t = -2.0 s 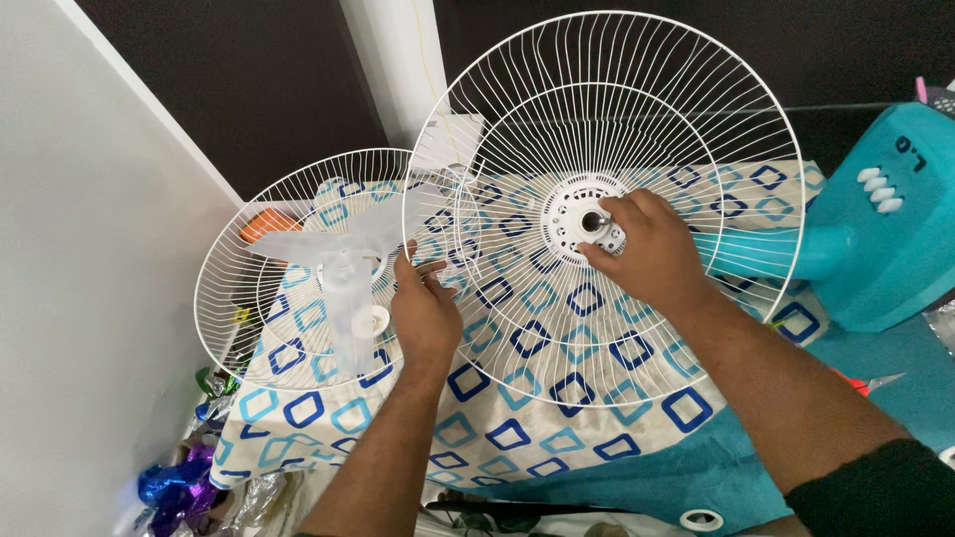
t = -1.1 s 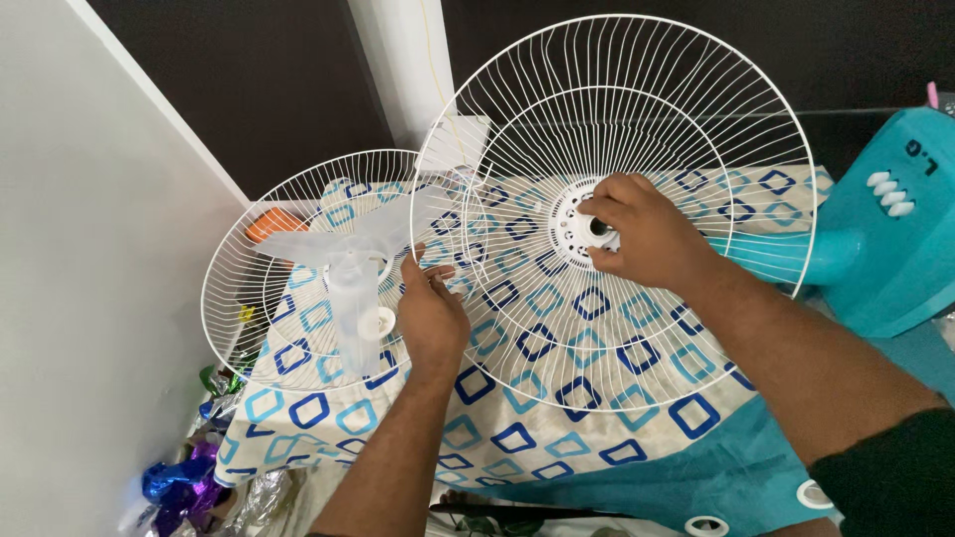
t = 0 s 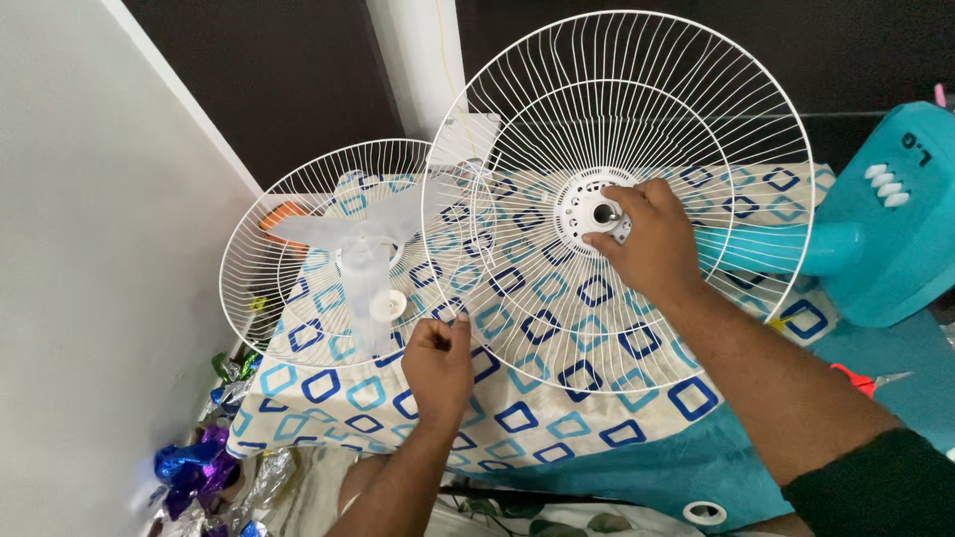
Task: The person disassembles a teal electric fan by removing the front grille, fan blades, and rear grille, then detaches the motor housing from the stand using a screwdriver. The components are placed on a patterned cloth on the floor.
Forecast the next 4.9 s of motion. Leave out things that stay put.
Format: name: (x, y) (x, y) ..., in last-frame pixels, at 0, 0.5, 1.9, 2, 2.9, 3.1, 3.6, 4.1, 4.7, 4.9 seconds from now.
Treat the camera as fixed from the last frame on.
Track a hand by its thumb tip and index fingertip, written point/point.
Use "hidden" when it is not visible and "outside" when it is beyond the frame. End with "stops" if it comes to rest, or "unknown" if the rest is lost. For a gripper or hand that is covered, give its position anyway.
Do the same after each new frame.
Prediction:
left hand: (464, 311)/(455, 339) (500, 311)/(496, 298) (503, 319)/(510, 284) (502, 318)/(509, 285) (504, 319)/(510, 286) (504, 317)/(509, 285) (501, 322)/(507, 287) (502, 322)/(508, 286) (503, 319)/(511, 287) (500, 309)/(506, 292)
right hand: (586, 242)/(608, 193) (620, 233)/(594, 202) (613, 233)/(582, 221) (610, 229)/(588, 216) (604, 240)/(588, 218) (606, 237)/(589, 209) (601, 236)/(578, 219) (600, 241)/(578, 220) (583, 250)/(582, 197) (596, 244)/(576, 207)

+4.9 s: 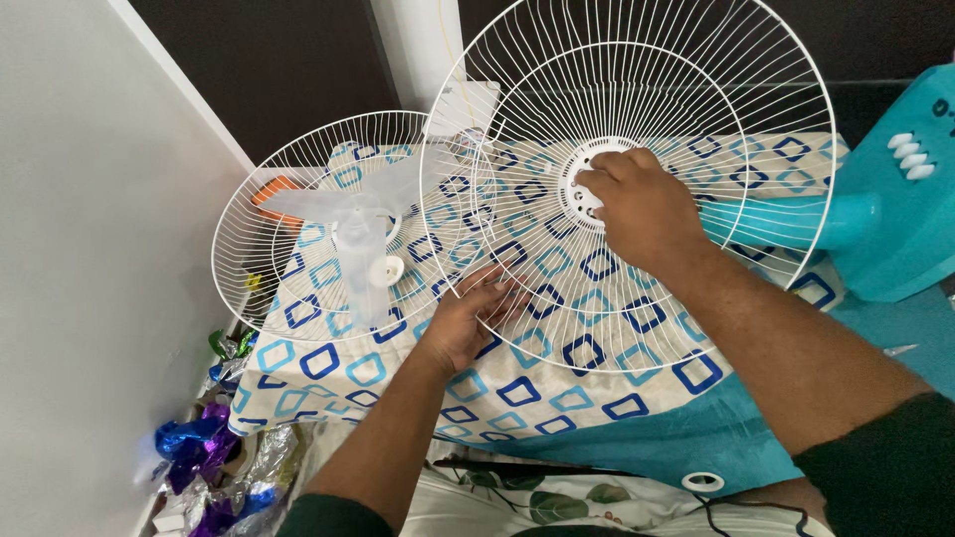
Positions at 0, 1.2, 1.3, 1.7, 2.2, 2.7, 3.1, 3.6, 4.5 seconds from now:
left hand: (502, 285)/(508, 267) (439, 210)/(397, 161) (435, 208)/(415, 165) (436, 209)/(425, 169) stops
right hand: (602, 217)/(582, 177) (620, 212)/(582, 200) (613, 213)/(579, 195) (602, 216)/(591, 182) (601, 215)/(586, 173) (629, 204)/(580, 190) (587, 215)/(595, 163) (616, 212)/(584, 192) (614, 216)/(590, 175)

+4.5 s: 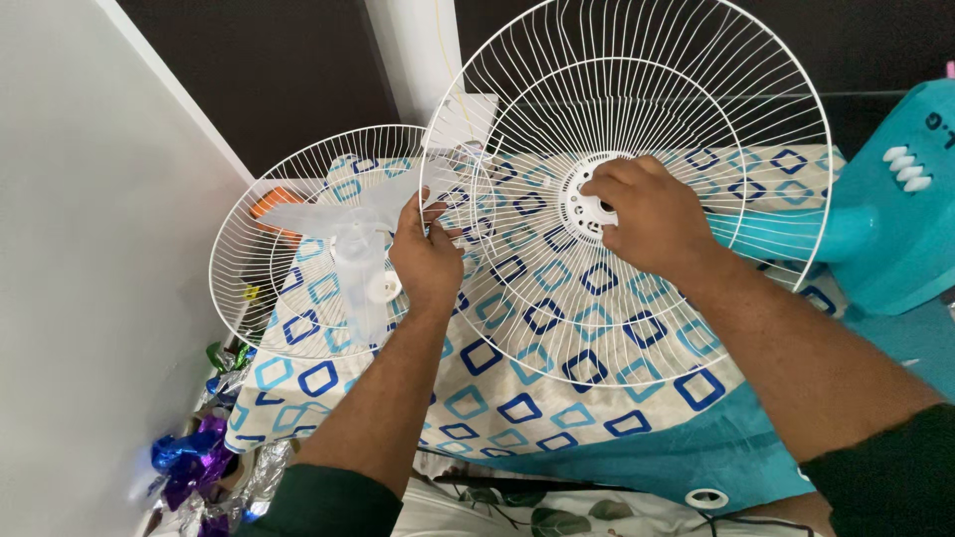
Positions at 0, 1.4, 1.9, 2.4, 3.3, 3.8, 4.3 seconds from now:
right hand: (613, 235)/(589, 194) (595, 242)/(591, 216) (595, 230)/(610, 180) (595, 227)/(590, 190) (616, 233)/(595, 187) (596, 237)/(607, 182) (611, 235)/(592, 186)

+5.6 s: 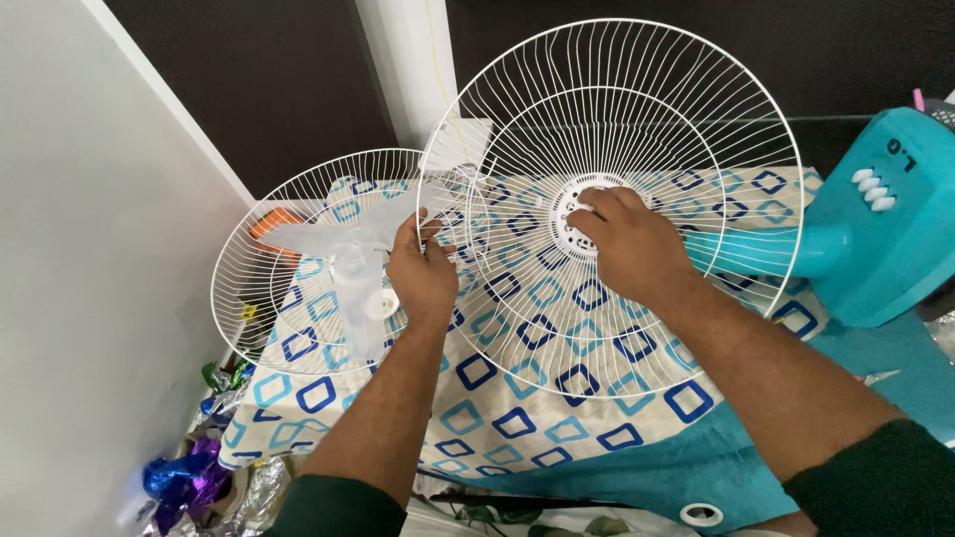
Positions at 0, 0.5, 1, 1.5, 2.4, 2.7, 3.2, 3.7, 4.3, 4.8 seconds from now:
white wire rear grille: (600, 213) (601, 213) (600, 215) (596, 218) (595, 216) (594, 216) (612, 257) (545, 211) (344, 197) (349, 234)
white plastic grille lock nut: hidden (595, 222) (597, 224) (826, 222) outside (954, 248) hidden hidden (930, 305) (835, 298)
left hand: (432, 240)/(424, 212) (431, 240)/(424, 213) (431, 241)/(424, 213) (430, 242)/(425, 214) (434, 237)/(424, 216) (427, 230)/(438, 221) (430, 241)/(448, 237) (379, 255)/(395, 251) (245, 308)/(252, 304) (265, 312)/(264, 310)
right hand: (603, 245)/(574, 216) (577, 248)/(592, 199) (606, 242)/(596, 208) (833, 210)/(827, 203) (912, 225)/(952, 204) (912, 232)/outside (899, 224)/outside (899, 249)/(942, 241) (890, 269)/(894, 284) (882, 267)/(883, 276)

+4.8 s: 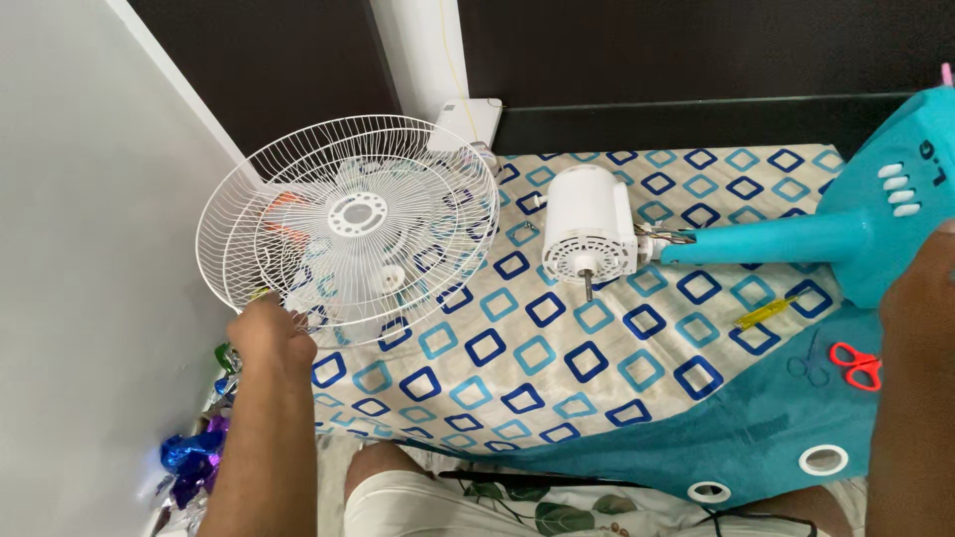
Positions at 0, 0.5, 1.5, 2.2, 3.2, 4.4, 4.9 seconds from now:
white plastic grille lock nut: (854, 274) (760, 267) (491, 291) (374, 287) (359, 295) stops
yellow screwdriver: (768, 310) (768, 310) (768, 310) (768, 310) (768, 310) (740, 310) (747, 297)
left hand: (274, 293)/(274, 291) (289, 279)/(215, 283) (489, 302)/(486, 271) (403, 264)/(393, 261) (585, 295)/(571, 302) (578, 275)/(588, 302) (576, 287)/(584, 304)
right hand: (905, 242)/(906, 252) (729, 267)/(742, 278) (590, 375)/(592, 344) (640, 378)/(622, 355) (819, 350)/(849, 319) (747, 333)/(746, 307) (759, 315)/(756, 287)

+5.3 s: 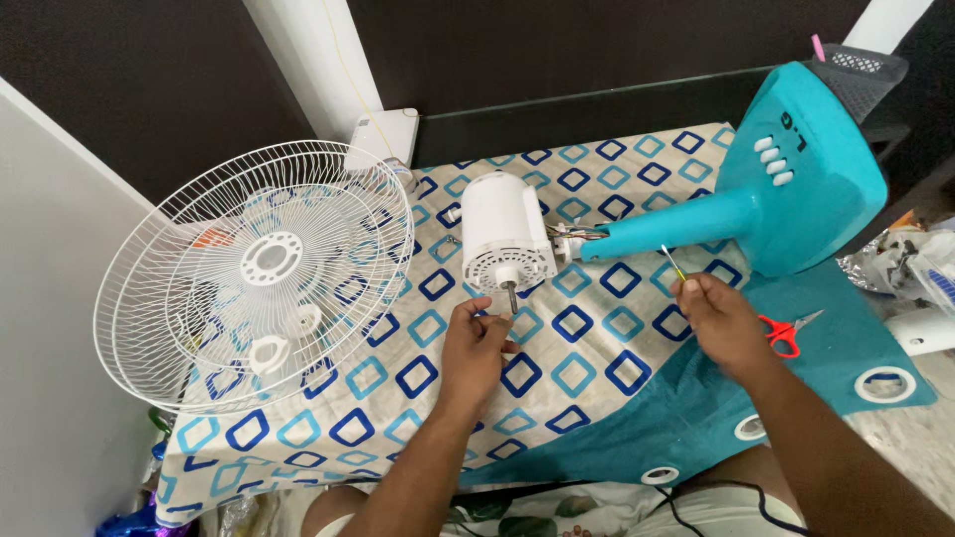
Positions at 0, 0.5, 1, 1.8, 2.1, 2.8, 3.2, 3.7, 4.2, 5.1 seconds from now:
yellow screwdriver: (680, 274) (556, 354) (413, 338) (407, 332) stops
white perforated motor front cover: (504, 270) (504, 270) (504, 270) (504, 270) (504, 270) (504, 270) (515, 271) stops
left hand: (504, 319)/(493, 303) (557, 379)/(544, 332) (442, 352)/(423, 319) (500, 293)/(512, 302) (509, 295)/(526, 302) (522, 302)/(530, 313) (505, 291)/(483, 249) (512, 295)/(502, 239) (518, 306)/(509, 273) (491, 287)/(485, 261)
right hand: (686, 283)/(671, 293) (562, 341)/(557, 344) (563, 319)/(556, 318) (607, 310)/(601, 306) (608, 306)/(601, 305) (606, 306)/(603, 305) (580, 282)/(591, 270) (522, 279)/(521, 242) (523, 292)/(536, 273) (523, 292)/(522, 316)

